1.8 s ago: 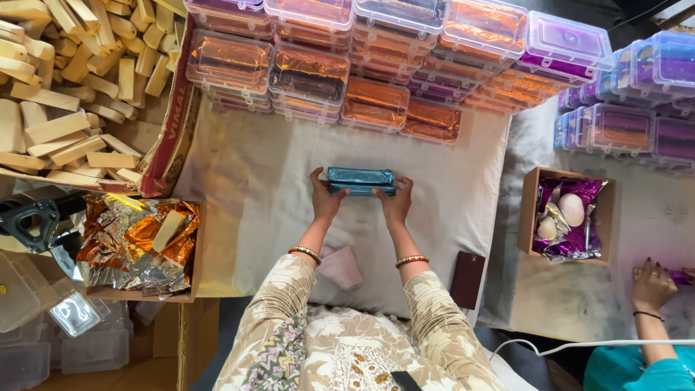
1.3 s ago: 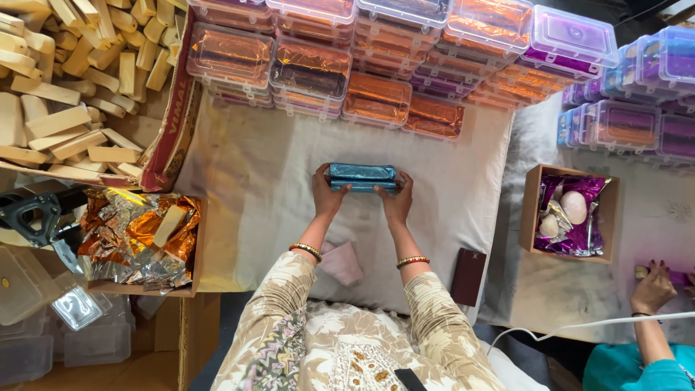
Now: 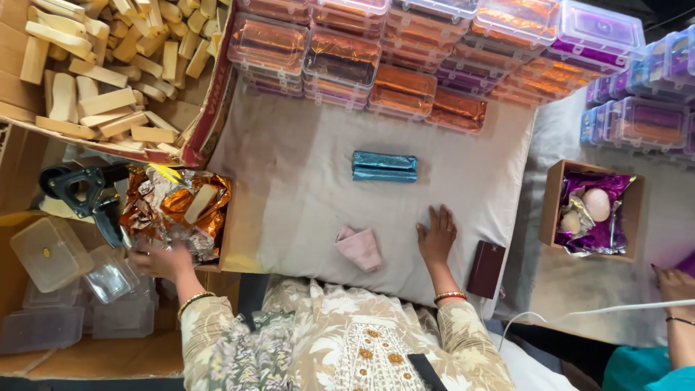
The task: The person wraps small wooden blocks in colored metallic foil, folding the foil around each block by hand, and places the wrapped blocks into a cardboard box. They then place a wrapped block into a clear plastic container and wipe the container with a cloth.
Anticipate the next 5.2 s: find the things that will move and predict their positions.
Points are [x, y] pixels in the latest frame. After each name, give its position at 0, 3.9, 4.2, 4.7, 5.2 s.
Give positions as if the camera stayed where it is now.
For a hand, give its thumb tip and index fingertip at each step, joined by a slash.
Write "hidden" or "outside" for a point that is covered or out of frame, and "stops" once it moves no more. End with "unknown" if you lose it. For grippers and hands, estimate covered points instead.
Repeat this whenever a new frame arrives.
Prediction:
clear hinged plastic container: hidden hidden [318, 189] [315, 190] [338, 198]
pink cloth: [358, 248] [358, 248] [358, 248] [362, 253] [419, 223]
right hand: [417, 225]/[432, 207] [415, 231]/[430, 214] [407, 230]/[417, 213] [350, 274]/[339, 243] [413, 232]/[414, 215]

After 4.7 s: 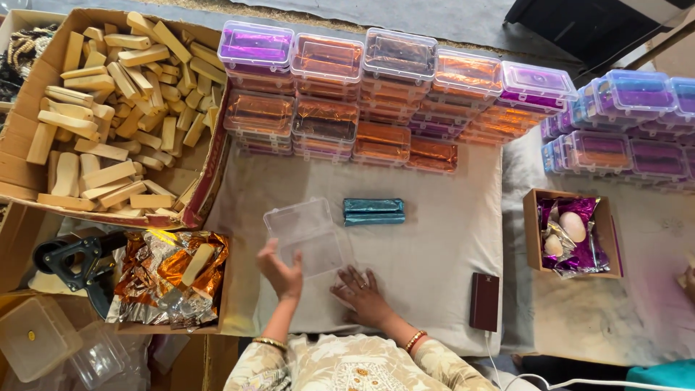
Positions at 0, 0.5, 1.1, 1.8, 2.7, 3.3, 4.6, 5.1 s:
clear hinged plastic container: [306, 237] [328, 244] [321, 249] [325, 248] [343, 236] [352, 238] [363, 237] [347, 227]
pink cloth: [356, 295] [406, 260] [346, 243] [318, 271] [317, 227] [336, 206] [352, 206] [350, 213]
left hand: [302, 251]/[278, 240] [300, 250]/[299, 250] [308, 269]/[310, 265] [306, 266]/[309, 266] [303, 232]/[310, 226] [317, 231]/[327, 217] [327, 226]/[343, 215] [319, 224]/[330, 209]
right hand: [346, 316]/[333, 286] [402, 268]/[400, 251] [341, 263]/[331, 257] [336, 283]/[323, 276] [324, 242]/[315, 227] [343, 224]/[335, 210] [357, 223]/[351, 208] [359, 229]/[352, 221]

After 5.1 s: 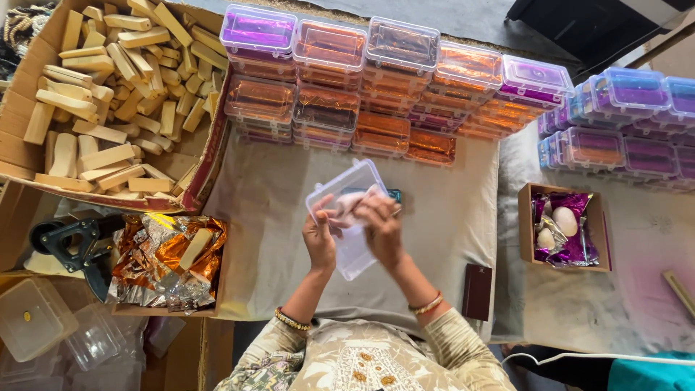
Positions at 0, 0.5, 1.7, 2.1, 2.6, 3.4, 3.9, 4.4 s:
clear hinged plastic container: [351, 217] [349, 213] [357, 204] [360, 200] [354, 195] [353, 201] [368, 198] [350, 204]
pink cloth: [354, 203] [419, 195] [387, 209] [379, 215] [370, 232] [376, 218] [359, 228] [371, 220]
left hand: [323, 213]/[333, 199] [307, 202]/[315, 193] [335, 215]/[350, 213] [339, 208]/[351, 212] [326, 208]/[339, 207] [329, 214]/[341, 211] [337, 215]/[350, 214] [321, 216]/[333, 213]
right hand: [363, 220]/[356, 211] [420, 204]/[419, 197] [377, 222]/[376, 208] [376, 221]/[366, 213] [359, 244]/[354, 238] [375, 230]/[375, 217] [354, 236]/[348, 227] [371, 232]/[371, 221]

